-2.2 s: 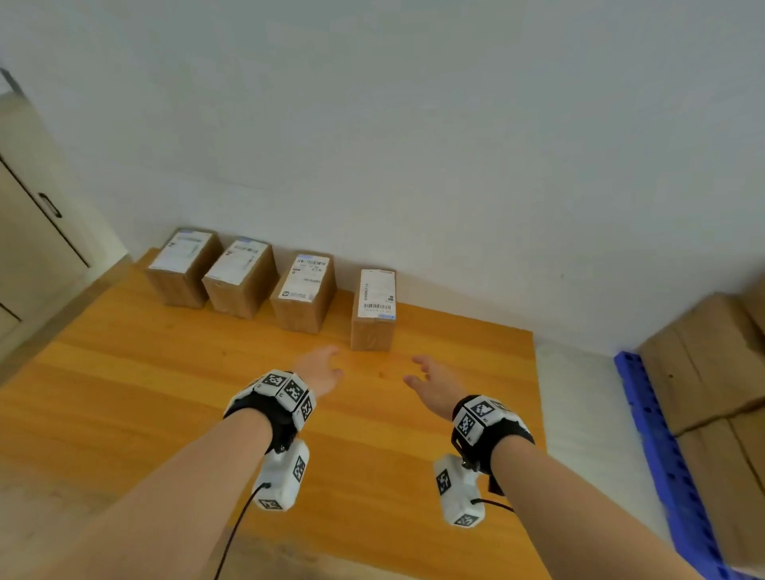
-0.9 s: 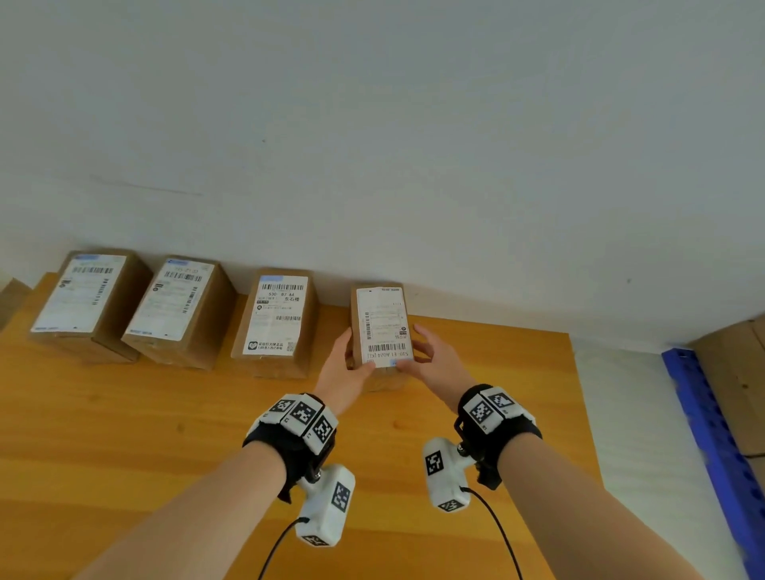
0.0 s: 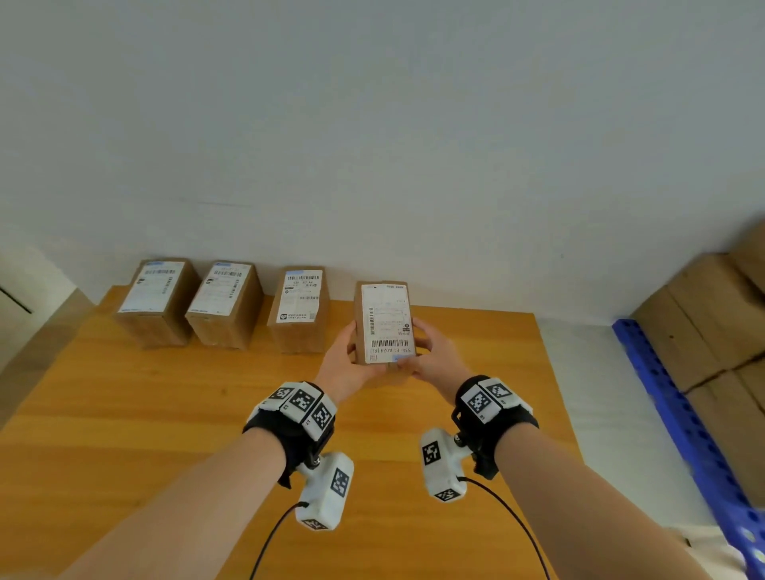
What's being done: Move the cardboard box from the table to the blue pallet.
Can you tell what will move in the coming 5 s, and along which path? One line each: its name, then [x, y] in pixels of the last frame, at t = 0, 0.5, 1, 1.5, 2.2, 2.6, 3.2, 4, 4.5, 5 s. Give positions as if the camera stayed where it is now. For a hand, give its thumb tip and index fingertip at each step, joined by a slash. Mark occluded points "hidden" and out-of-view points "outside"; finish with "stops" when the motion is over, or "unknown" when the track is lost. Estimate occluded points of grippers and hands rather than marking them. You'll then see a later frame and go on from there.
small cardboard box with white label: [385, 324] [422, 369] [584, 397] outside outside outside outside outside outside outside
left hand: [389, 370]/[361, 320] [417, 440]/[387, 358] [585, 480]/[552, 372] outside outside outside outside outside outside outside
right hand: [397, 365]/[404, 319] [435, 426]/[450, 363] [613, 480]/[634, 399] outside outside outside outside outside outside outside

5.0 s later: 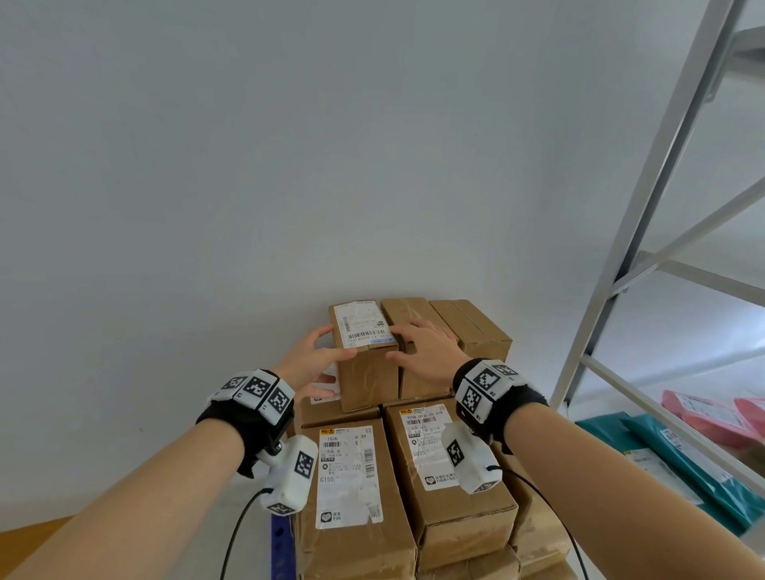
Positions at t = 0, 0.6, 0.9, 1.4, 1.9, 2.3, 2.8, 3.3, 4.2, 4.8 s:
left hand: [356, 354]/[334, 329] [328, 356]/[311, 334] [266, 354]/[253, 330] outside/[4, 466] outside outside outside outside outside outside
right hand: [387, 350]/[389, 323] [376, 340]/[378, 314] [328, 331]/[325, 300] [103, 468]/[122, 411] outside outside outside outside outside outside

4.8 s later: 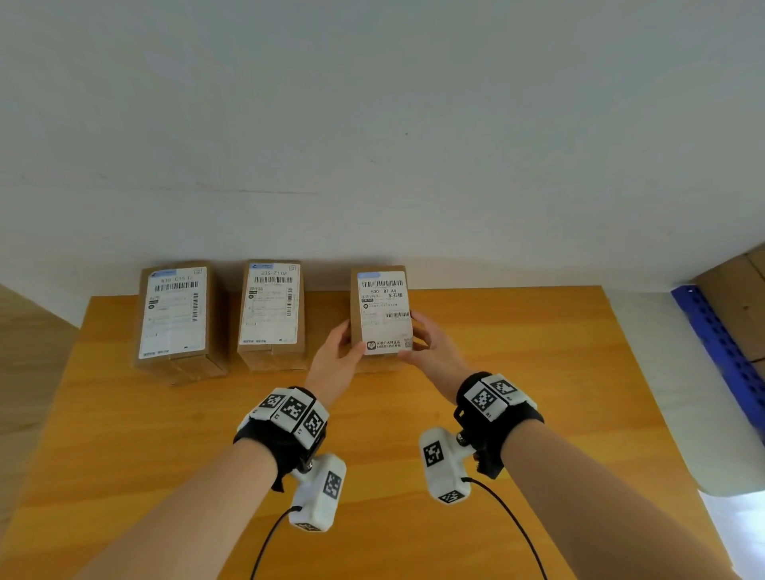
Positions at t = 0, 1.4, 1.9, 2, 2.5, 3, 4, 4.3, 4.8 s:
small cardboard box with white label: [381, 316] outside outside outside outside outside outside outside outside
left hand: [367, 342]/[352, 315] outside outside outside outside outside outside outside outside
right hand: [397, 359]/[405, 311] outside outside outside outside outside outside outside outside

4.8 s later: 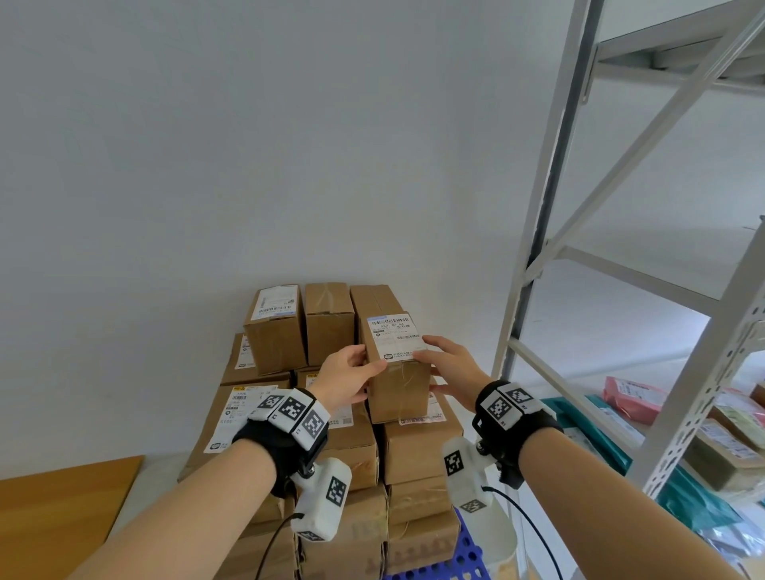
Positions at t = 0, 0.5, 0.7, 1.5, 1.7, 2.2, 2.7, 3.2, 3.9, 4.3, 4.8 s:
left hand: [384, 362]/[371, 345] [372, 376]/[355, 352] [358, 411]/[344, 379] outside outside outside outside outside outside outside outside
right hand: [414, 353]/[418, 338] [425, 357]/[433, 336] [423, 383]/[427, 357] outside/[139, 538] outside outside outside outside outside outside outside

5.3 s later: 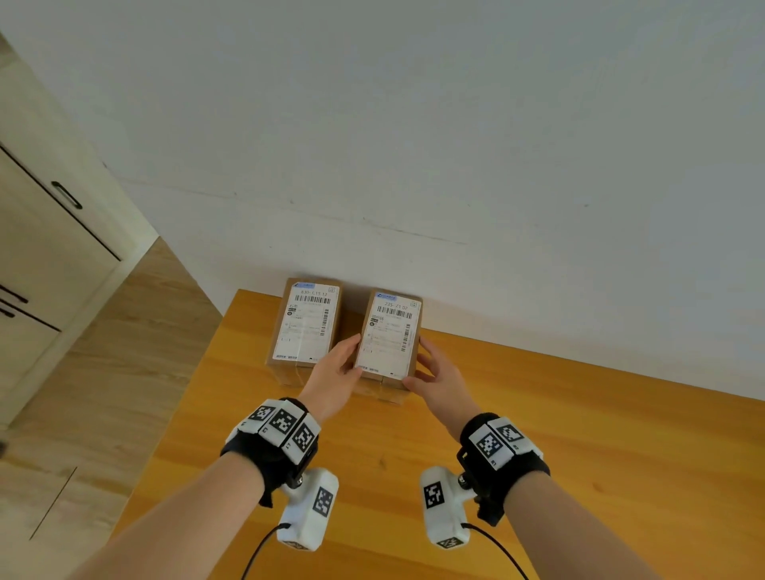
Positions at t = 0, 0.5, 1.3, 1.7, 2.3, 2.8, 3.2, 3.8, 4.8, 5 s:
small cardboard box with white label: [388, 342] [394, 350] [468, 448] outside outside hidden hidden hidden hidden hidden
left hand: [361, 370]/[359, 332] [366, 386]/[362, 340] [412, 523]/[431, 436] outside/[597, 576] outside unknown
right hand: [403, 380]/[416, 332] [406, 398]/[424, 344] [469, 551]/[518, 471] outside unknown

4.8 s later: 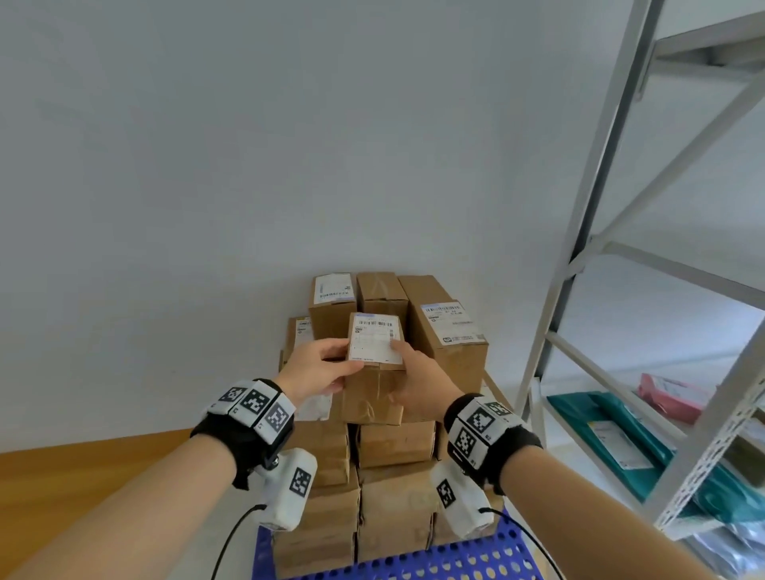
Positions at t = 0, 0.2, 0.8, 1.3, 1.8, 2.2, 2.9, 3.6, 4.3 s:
small cardboard box with white label: [374, 365] [375, 364] [387, 357] [393, 352] [400, 350] [400, 350] hidden hidden hidden
left hand: [362, 363]/[357, 337] [362, 364]/[352, 340] [373, 358]/[362, 338] [378, 351]/[366, 331] [281, 384]/[273, 363] [149, 484]/[142, 453] outside outside outside
right hand: [388, 389]/[392, 335] [393, 384]/[387, 337] [399, 375]/[405, 331] [395, 368]/[406, 328] [305, 381]/[304, 346] [179, 457]/[182, 423] outside outside outside

